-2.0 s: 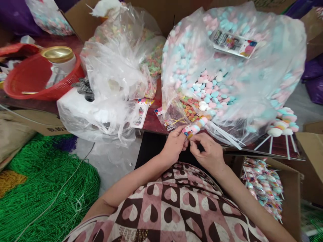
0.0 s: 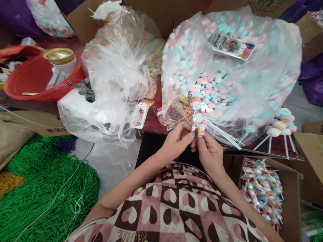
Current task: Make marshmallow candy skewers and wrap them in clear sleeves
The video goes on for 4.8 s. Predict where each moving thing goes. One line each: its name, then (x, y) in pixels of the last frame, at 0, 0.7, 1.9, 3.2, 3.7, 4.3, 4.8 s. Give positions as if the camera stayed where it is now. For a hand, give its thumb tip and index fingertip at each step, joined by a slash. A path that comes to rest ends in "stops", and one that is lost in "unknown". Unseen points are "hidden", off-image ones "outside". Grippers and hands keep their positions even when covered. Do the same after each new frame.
sleeved marshmallow skewer: (197, 121) (189, 116) (199, 120) (148, 105) (150, 106) (150, 105) (162, 105)
gold twist tie: hidden hidden hidden (173, 120) (173, 120) (172, 116) (160, 116)
left hand: (194, 131)/(193, 132) (198, 130)/(200, 138) (192, 133)/(190, 141) (153, 112)/(157, 120) (154, 113)/(159, 121) (154, 112)/(158, 120) (166, 116)/(166, 123)
right hand: (196, 136)/(192, 139) (189, 139)/(183, 139) (189, 127)/(192, 120) (183, 110)/(187, 110) (180, 119)/(178, 120) (180, 113)/(179, 116) (171, 117)/(169, 120)

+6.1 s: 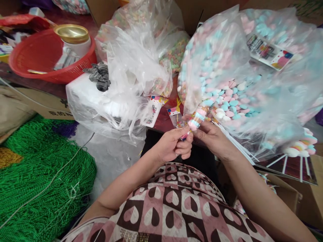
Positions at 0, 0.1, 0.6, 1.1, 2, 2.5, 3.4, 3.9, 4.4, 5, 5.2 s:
sleeved marshmallow skewer: (198, 119) (199, 120) (190, 110) (189, 109) (205, 123) (200, 134) (217, 156) hidden hidden hidden hidden
gold twist tie: (190, 132) (191, 133) (187, 125) (190, 126) hidden hidden hidden hidden hidden hidden hidden
clear printed sleeve: (176, 118) (176, 118) (176, 118) (176, 118) (176, 118) (176, 118) (176, 118) (176, 118) (180, 112) (213, 140) (211, 137)
left hand: (191, 125)/(188, 140) (192, 128)/(187, 142) (187, 119)/(188, 131) (188, 119)/(185, 128) (194, 127)/(212, 149) (200, 124)/(194, 150) (232, 173)/(227, 183) (175, 111)/(174, 108) (171, 105)/(169, 107) (193, 125)/(187, 111) (197, 125)/(195, 121)
right hand: (190, 129)/(184, 125) (191, 132)/(183, 127) (192, 125)/(189, 128) (189, 128)/(186, 126) (215, 120)/(214, 126) (212, 134)/(205, 140) (226, 158)/(225, 158) unknown

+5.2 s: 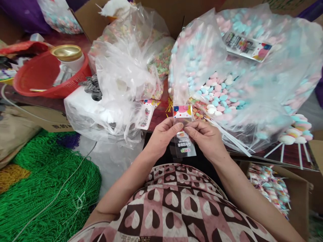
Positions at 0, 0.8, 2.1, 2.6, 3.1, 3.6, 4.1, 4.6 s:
clear printed sleeve: (184, 131) (190, 133) (216, 132) (202, 124) (193, 129) (203, 135) (200, 135) (195, 132)
marshmallow skewer with blue top: hidden hidden (293, 131) (290, 129) (239, 136) (260, 111) (239, 104) (202, 119)
left hand: (184, 123)/(183, 119) (189, 133)/(188, 138) (204, 129)/(201, 132) (193, 122)/(192, 125) (185, 126)/(185, 129) (196, 134)/(194, 135) (195, 135)/(192, 137) (194, 133)/(189, 132)
right hand: (184, 129)/(185, 131) (194, 131)/(194, 127) (285, 144)/(279, 147) (295, 145)/(284, 148) (261, 154)/(258, 152) (254, 145)/(253, 141) (237, 134)/(234, 133) (217, 140)/(210, 142)

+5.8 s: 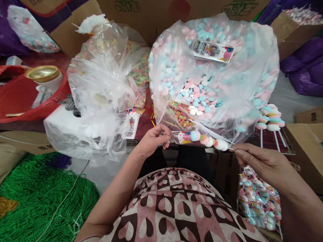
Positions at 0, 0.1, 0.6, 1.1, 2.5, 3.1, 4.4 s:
clear printed sleeve: (174, 137) (173, 137) (173, 138) (172, 136) (172, 142) (146, 107) (153, 113)
marshmallow skewer with blue top: (209, 141) (208, 142) (205, 144) (206, 144) (189, 148) (180, 129) (174, 129)
left hand: (172, 137)/(167, 135) (171, 136)/(166, 134) (170, 138)/(167, 135) (169, 136)/(166, 134) (175, 139)/(173, 138) (156, 113)/(166, 100) (173, 117)/(173, 118)
right hand: (235, 152)/(228, 150) (235, 154)/(228, 152) (228, 154)/(226, 149) (231, 152)/(227, 152) (213, 155)/(210, 153) (199, 142)/(194, 142) (187, 142)/(182, 143)

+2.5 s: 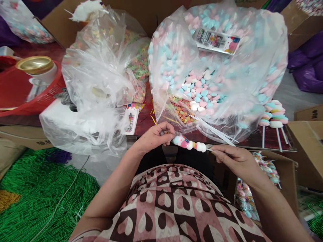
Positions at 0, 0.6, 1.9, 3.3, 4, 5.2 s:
clear printed sleeve: (173, 138) (146, 100) (153, 107) (154, 112) (151, 107) (149, 115)
marshmallow skewer with blue top: (190, 144) (180, 125) (174, 125) (177, 125) (172, 125) (172, 129)
left hand: (176, 135)/(173, 134) (156, 107)/(167, 94) (174, 112)/(174, 113) (172, 110)/(176, 116) (167, 109)/(169, 105) (158, 109)/(163, 114)
right hand: (214, 151)/(211, 149) (200, 138)/(195, 138) (188, 138)/(183, 139) (191, 136)/(188, 138) (187, 143)/(181, 141) (191, 140)/(186, 145)

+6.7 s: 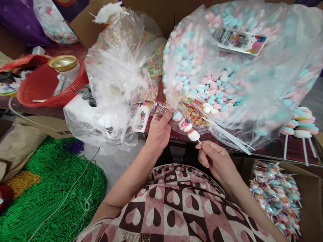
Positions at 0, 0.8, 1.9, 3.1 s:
marshmallow skewer with blue top: (186, 126) (187, 130) (186, 129) (192, 131)
left hand: (172, 108)/(168, 111) (168, 108)/(166, 109) (187, 120)/(185, 121) (168, 108)/(167, 106)

